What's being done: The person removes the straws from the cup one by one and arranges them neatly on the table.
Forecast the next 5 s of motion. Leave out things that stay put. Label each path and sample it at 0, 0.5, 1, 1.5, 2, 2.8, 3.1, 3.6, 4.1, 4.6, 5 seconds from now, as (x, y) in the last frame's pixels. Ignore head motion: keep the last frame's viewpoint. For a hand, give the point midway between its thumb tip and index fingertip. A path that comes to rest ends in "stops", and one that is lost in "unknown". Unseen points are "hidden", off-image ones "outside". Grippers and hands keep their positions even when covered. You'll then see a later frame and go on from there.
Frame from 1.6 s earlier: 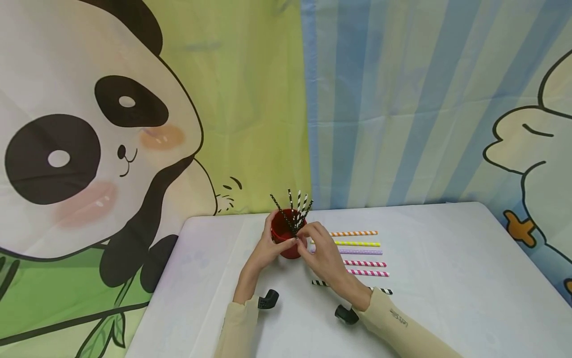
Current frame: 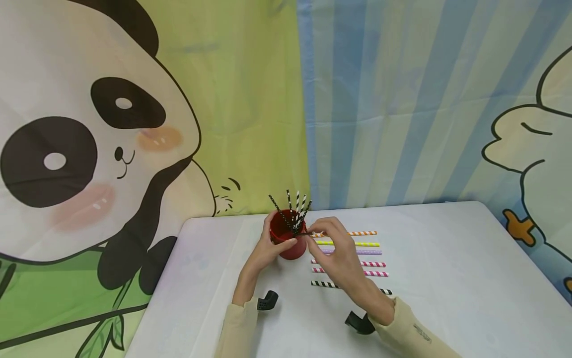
plain black straw: (307, 234) (315, 231) (332, 228) (350, 232) (376, 232) (408, 236) (412, 237) stops
right hand: (304, 237) (315, 235) (329, 233) (342, 234) (363, 233) (387, 235) (390, 237) (391, 237) (391, 236) (388, 236) (373, 236)

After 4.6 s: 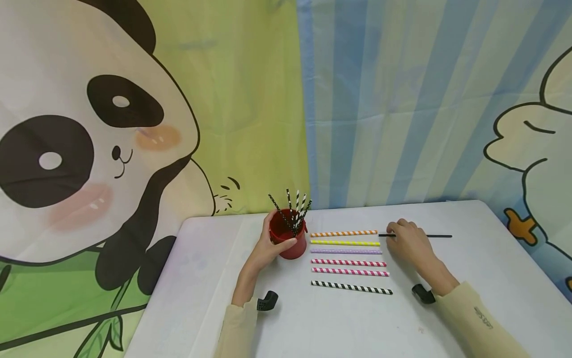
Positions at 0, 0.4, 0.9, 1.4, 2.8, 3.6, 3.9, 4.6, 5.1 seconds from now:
right hand: (388, 236) (373, 236) (350, 235) (327, 229) (300, 219) (298, 218) (297, 217) stops

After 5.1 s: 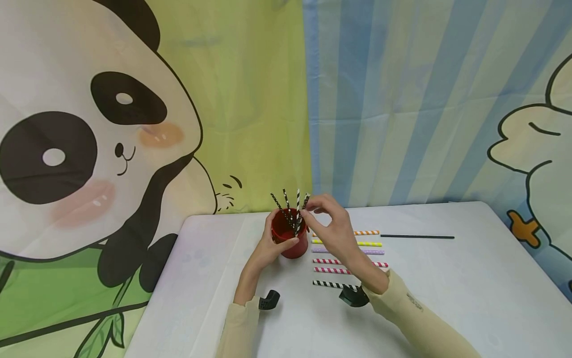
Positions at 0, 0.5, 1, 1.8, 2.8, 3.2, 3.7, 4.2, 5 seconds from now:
black straw with fine white pattern: (303, 209) (315, 210) (340, 207) (362, 228) (407, 242) (418, 244) (421, 247) stops
right hand: (301, 213) (314, 211) (341, 209) (349, 230) (390, 242) (400, 245) stops

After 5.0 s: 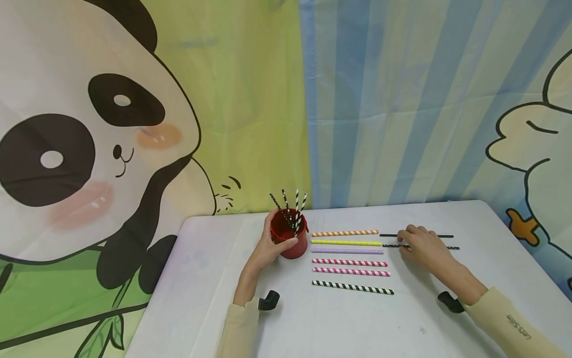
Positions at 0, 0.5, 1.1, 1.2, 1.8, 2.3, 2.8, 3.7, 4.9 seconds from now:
right hand: (400, 246) (394, 243) (382, 237) (379, 236) (360, 232) (346, 227) (334, 224) (307, 217) (300, 215)

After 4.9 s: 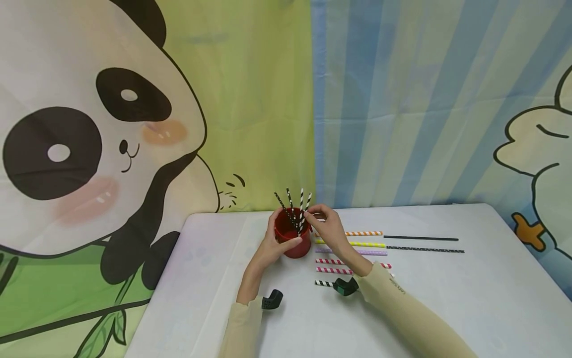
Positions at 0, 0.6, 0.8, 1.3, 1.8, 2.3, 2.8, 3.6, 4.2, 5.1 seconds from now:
black-and-white striped straw: (306, 212) (305, 212) (303, 211) (303, 209) (306, 206) (311, 202) (320, 199) (332, 211) (354, 233) (395, 248)
right hand: (304, 214) (304, 213) (302, 213) (300, 210) (304, 206) (311, 202) (320, 198) (330, 216) (342, 233) (378, 249)

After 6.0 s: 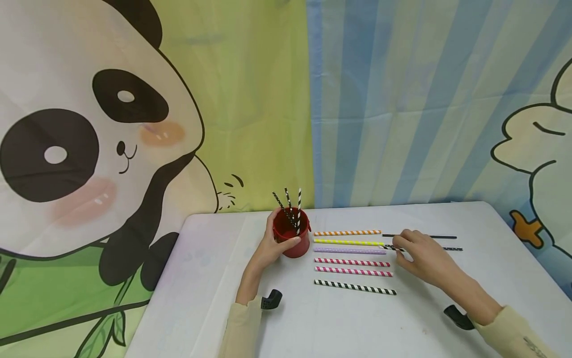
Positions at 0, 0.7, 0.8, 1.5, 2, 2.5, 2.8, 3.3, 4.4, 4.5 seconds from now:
black-and-white striped straw: (416, 253) (423, 256) (424, 256) stops
right hand: (397, 253) (406, 257) (407, 258) (409, 260) (408, 259) (401, 254) (393, 250) (384, 246) (347, 232) (343, 230)

